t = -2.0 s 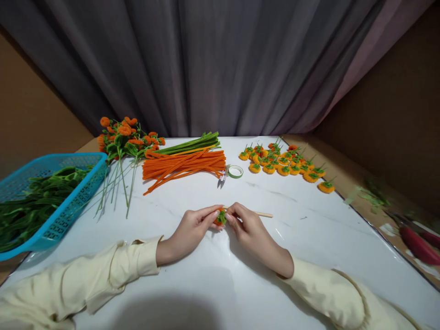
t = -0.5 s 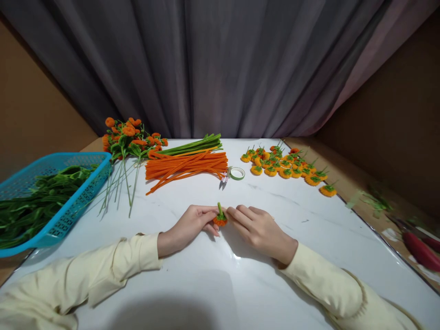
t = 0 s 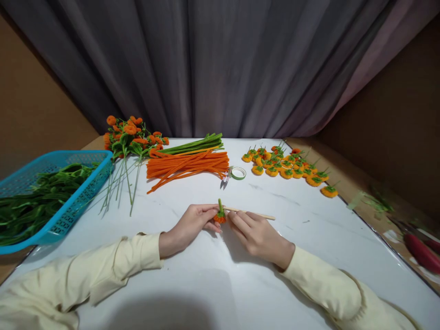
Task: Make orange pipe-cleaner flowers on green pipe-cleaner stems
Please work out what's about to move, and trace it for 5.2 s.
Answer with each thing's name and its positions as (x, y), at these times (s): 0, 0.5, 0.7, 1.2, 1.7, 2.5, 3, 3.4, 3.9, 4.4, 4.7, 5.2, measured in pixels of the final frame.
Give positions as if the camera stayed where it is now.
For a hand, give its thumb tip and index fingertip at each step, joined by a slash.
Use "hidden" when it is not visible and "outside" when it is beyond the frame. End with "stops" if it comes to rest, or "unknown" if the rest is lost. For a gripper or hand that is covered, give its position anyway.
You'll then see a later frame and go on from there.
orange pipe-cleaner flower head with green stem: (220, 215) (222, 209) (222, 207) (224, 217) (224, 226) (221, 230) (219, 222) stops
left hand: (222, 210)/(229, 211) (221, 208)/(225, 199) (222, 209)/(224, 199) (223, 212)/(227, 209) (226, 220)/(230, 213) (220, 236)/(226, 227) (216, 224)/(223, 219) (217, 226)/(223, 222) (217, 226)/(223, 225) (217, 223)/(222, 221) stops
right hand: (233, 227)/(229, 225) (234, 218)/(226, 209) (234, 217)/(231, 213) (228, 220)/(229, 221) (232, 218)/(231, 221) (229, 227)/(225, 228) (225, 222)/(224, 219) (226, 223)/(224, 223) (227, 221)/(226, 225) (225, 218)/(224, 222) (225, 214)/(227, 219) (224, 225)/(228, 225)

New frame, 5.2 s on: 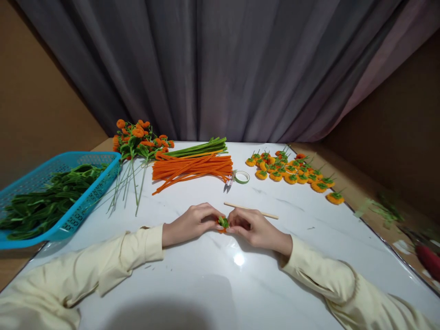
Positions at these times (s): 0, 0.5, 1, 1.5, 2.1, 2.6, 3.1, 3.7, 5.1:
orange pipe-cleaner flower head with green stem: (223, 225) (224, 223) (223, 221) (221, 217) (223, 220) (225, 217) (222, 216) (227, 221) (273, 185)
left hand: (220, 226)/(225, 221) (221, 225)/(225, 222) (219, 220)/(224, 219) (222, 224)/(223, 211) (224, 224)/(226, 225) (225, 232)/(231, 211) (223, 211)/(219, 224) (227, 228)/(225, 230) (223, 218)/(224, 224)
right hand: (227, 228)/(231, 228) (227, 233)/(234, 235) (231, 227)/(234, 231) (229, 222)/(230, 224) (232, 226)/(230, 229) (229, 219)/(231, 223) (229, 224)/(232, 219) (229, 227)/(223, 217) (287, 172)/(282, 173)

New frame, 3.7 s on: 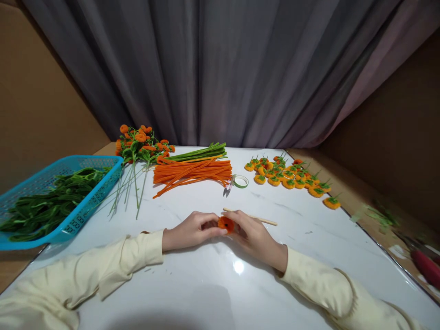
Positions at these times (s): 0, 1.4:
orange pipe-cleaner flower head with green stem: (225, 225) (270, 189)
left hand: (226, 231)/(224, 233) (222, 220)/(223, 227)
right hand: (228, 230)/(222, 219) (284, 177)/(279, 178)

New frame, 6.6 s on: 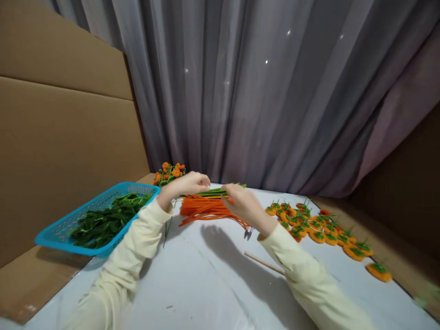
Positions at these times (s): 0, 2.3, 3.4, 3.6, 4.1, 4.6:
orange pipe cleaner: hidden (204, 243) (189, 266) (188, 265) (188, 270) (189, 274)
orange pipe cleaner: hidden (366, 273) (284, 302) (272, 307) (266, 299) (265, 299)
left hand: (207, 188)/(209, 189) (198, 238)/(190, 245) (242, 262)/(239, 270) (240, 261)/(235, 273) (238, 267)/(233, 278) (240, 265)/(236, 281)
right hand: (220, 200)/(220, 193) (312, 252)/(307, 262) (249, 270)/(250, 277) (244, 271)/(242, 276) (243, 267)/(245, 276) (242, 265)/(246, 273)

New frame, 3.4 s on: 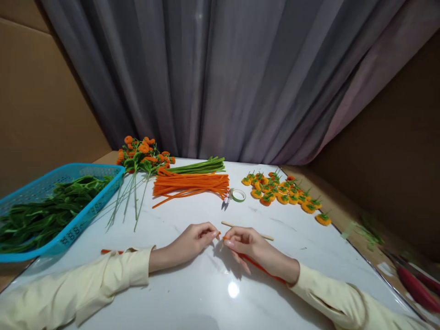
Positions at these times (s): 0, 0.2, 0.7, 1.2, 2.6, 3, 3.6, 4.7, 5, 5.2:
orange pipe cleaner: (256, 263) (245, 269) (240, 264) (239, 264) (239, 269) stops
left hand: (218, 233)/(215, 241) (216, 233)/(211, 244) (215, 238)/(210, 249) (216, 237)/(212, 251) (214, 240)/(208, 255) (213, 238)/(207, 252) (213, 239)/(208, 253) (212, 241)/(210, 254) stops
right hand: (224, 241)/(226, 245) (220, 242)/(218, 246) (218, 239)/(221, 246) (217, 238)/(221, 243) (215, 237)/(218, 248) (214, 241)/(219, 253) (215, 239)/(219, 250) stops

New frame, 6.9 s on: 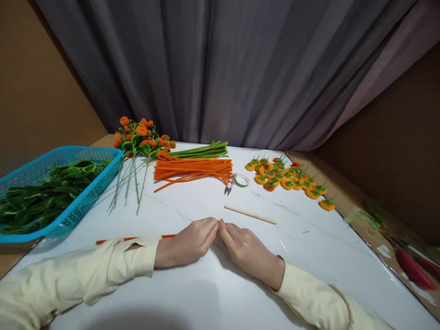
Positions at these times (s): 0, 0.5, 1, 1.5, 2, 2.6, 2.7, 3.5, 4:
orange pipe cleaner: (162, 237) (162, 236) (160, 237) (161, 237) (162, 236) (162, 235) (161, 234) (162, 225) (163, 225)
orange pipe cleaner: hidden hidden (234, 237) (233, 235) (233, 235) (233, 244) stops
left hand: (217, 228)/(215, 239) (216, 228)/(215, 239) (216, 222)/(210, 235) (218, 221)/(208, 233) (217, 223)/(211, 234) stops
right hand: (227, 236)/(214, 224) (227, 236)/(217, 223) (223, 228)/(220, 236) (221, 226)/(223, 239) (222, 224)/(225, 240) (220, 225)/(223, 241) (220, 225)/(223, 242) (220, 226)/(225, 246) (219, 226)/(224, 242)

